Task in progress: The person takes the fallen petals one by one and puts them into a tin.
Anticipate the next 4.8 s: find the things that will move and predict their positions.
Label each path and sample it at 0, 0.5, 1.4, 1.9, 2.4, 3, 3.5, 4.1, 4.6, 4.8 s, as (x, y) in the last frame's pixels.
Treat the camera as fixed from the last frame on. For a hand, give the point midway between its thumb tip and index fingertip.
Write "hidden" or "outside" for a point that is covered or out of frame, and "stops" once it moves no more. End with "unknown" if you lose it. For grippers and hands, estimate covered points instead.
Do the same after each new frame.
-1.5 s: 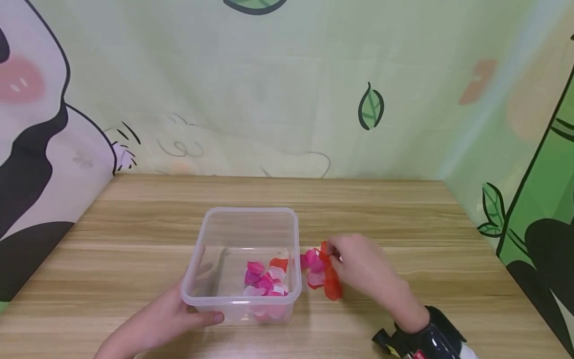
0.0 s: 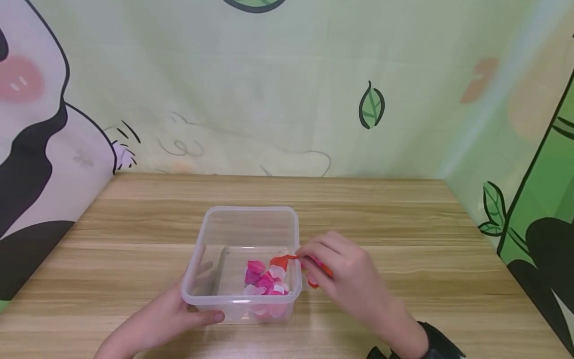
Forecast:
red petal: (290, 257) (272, 292) stops
red petal: (330, 269) (330, 269) (330, 269) (327, 267) (329, 265) (333, 252) (330, 246) (327, 246) stops
magenta petal: (316, 261) (316, 261) (316, 261) (316, 261) (316, 261) (321, 256) (324, 253) (321, 249) (323, 255) (313, 296)
right hand: (294, 253) (301, 247) (326, 267) (324, 269) (325, 266) (327, 254) (328, 245) (326, 239) (324, 246) (321, 245)

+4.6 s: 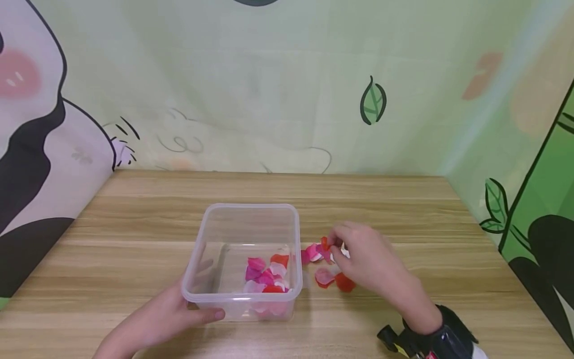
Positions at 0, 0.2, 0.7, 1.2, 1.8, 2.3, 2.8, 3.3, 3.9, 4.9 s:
red petal: (325, 243) (324, 244) (310, 242) (282, 263) (280, 285) stops
magenta petal: (324, 253) (314, 294) (314, 294) (314, 294) (314, 294) (314, 294) (313, 296) (315, 294) (312, 253) (288, 261)
right hand: (325, 244) (321, 243) (308, 245) (285, 262) (299, 249) (316, 274) (306, 288) (312, 283) (311, 250) (285, 258)

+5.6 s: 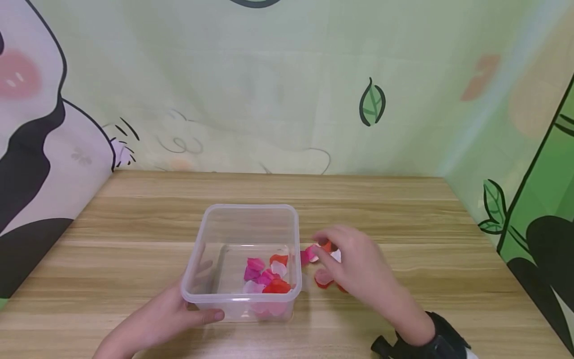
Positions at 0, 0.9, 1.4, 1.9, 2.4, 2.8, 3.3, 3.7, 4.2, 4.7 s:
red petal: (343, 287) (342, 282) (342, 282) (343, 274) (342, 258) (334, 242) (304, 245) (278, 286) stops
pale pink petal: (323, 276) (323, 276) (323, 276) (326, 269) (332, 267) stops
red petal: (323, 284) (323, 284) (323, 284) (328, 277) (337, 267) (338, 267) (338, 267) (338, 267) (338, 267) hidden
right hand: (308, 243) (340, 268) (339, 269) (341, 261) (338, 250) (330, 236) (304, 241) (291, 252) (317, 233) (327, 253)

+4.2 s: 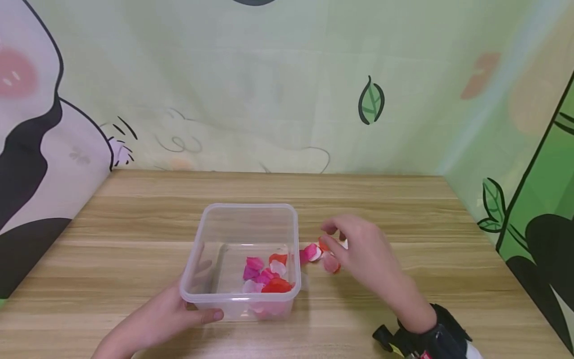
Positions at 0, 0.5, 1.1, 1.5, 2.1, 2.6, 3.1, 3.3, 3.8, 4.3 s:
pale pink petal: (330, 263) (329, 263) (333, 268) (334, 266) (330, 253) (317, 238) (294, 246) (267, 257) stops
red petal: (336, 268) hidden hidden hidden (331, 261) (330, 253) stops
right hand: (316, 232) (326, 252) (326, 257) (328, 254) (324, 247) (316, 234) (297, 242) (290, 249) (300, 239) (302, 267)

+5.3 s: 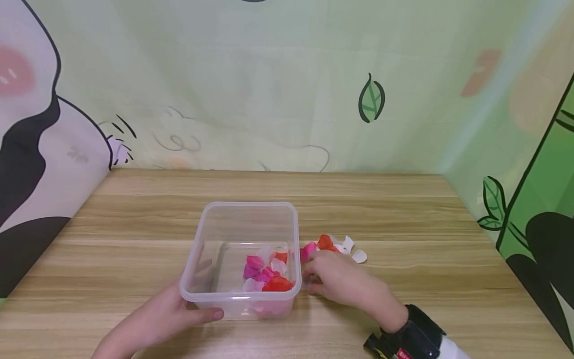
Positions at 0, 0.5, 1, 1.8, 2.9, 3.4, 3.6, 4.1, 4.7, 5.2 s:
pale pink petal: (306, 282) (306, 283) (309, 261) (297, 236) (277, 282) stops
right hand: (301, 278) (305, 278) (308, 259) (299, 239) (303, 235) (323, 233) (329, 240) (331, 250) (331, 246) (328, 238)

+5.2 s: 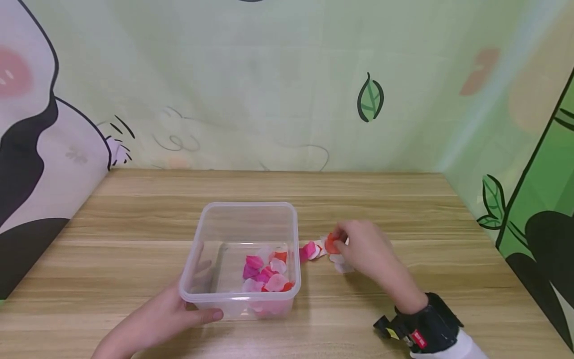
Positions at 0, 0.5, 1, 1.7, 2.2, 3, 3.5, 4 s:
red petal: (332, 245) (320, 236) (291, 252) (280, 281) hidden hidden hidden hidden
white petal: hidden hidden hidden hidden hidden (344, 258) (343, 254) (331, 245)
right hand: (328, 238) (318, 230) (294, 245) (288, 253) (314, 237) (339, 254) (339, 251) (331, 242)

